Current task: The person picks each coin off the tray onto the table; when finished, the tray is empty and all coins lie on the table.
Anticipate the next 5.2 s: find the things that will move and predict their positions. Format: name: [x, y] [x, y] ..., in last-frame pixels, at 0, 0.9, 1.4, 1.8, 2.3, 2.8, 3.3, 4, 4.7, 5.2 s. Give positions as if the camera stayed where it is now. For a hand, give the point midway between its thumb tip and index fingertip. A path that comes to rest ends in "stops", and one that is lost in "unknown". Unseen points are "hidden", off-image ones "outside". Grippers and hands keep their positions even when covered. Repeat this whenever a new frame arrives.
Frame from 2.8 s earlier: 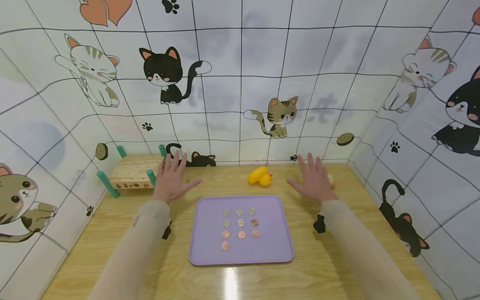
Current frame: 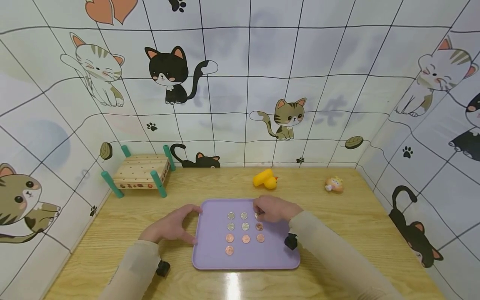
silver coin: [257, 216] [259, 215] [267, 214] [281, 206] [292, 206] [294, 208] [293, 209] [294, 209] hidden hidden
right hand: [261, 217] [262, 214] [270, 213] [283, 207] [295, 205] [297, 207] [297, 208] [293, 204] [265, 207] [249, 215]

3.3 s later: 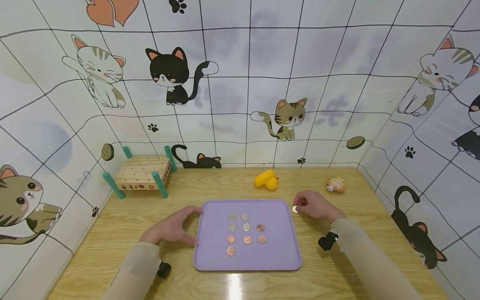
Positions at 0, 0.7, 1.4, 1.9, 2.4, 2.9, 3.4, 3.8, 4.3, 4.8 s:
right hand: [298, 208] [294, 205] [266, 208] [250, 216] [247, 218] stops

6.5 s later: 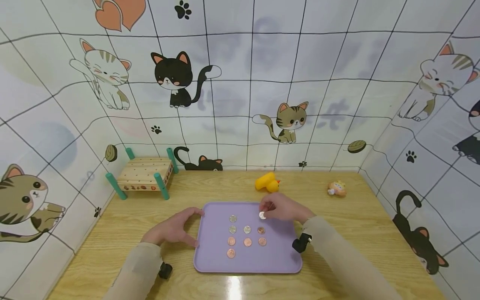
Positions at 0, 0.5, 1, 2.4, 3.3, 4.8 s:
silver coin: [262, 215] [281, 210] [300, 209] [305, 213] hidden [306, 213]
right hand: [266, 215] [284, 209] [303, 208] [308, 212] [290, 204] [235, 220]

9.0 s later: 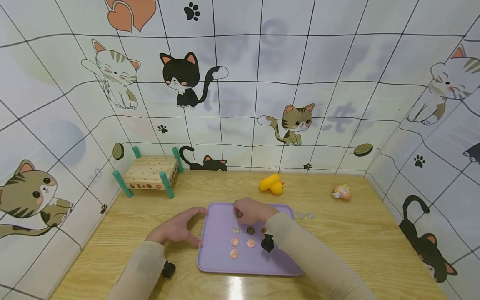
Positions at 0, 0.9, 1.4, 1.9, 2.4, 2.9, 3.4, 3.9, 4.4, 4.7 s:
silver coin: [237, 220] [238, 218] [246, 219] [265, 212] [293, 205] [311, 209] [319, 213] stops
right hand: [240, 219] [242, 220] [247, 220] [268, 214] [295, 206] [312, 209] [320, 214] stops

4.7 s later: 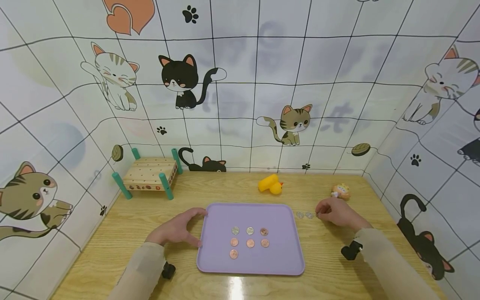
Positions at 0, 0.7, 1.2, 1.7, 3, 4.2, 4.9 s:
right hand: [321, 216] [319, 213] [299, 210] [279, 222] [266, 232] [268, 232] [272, 231]

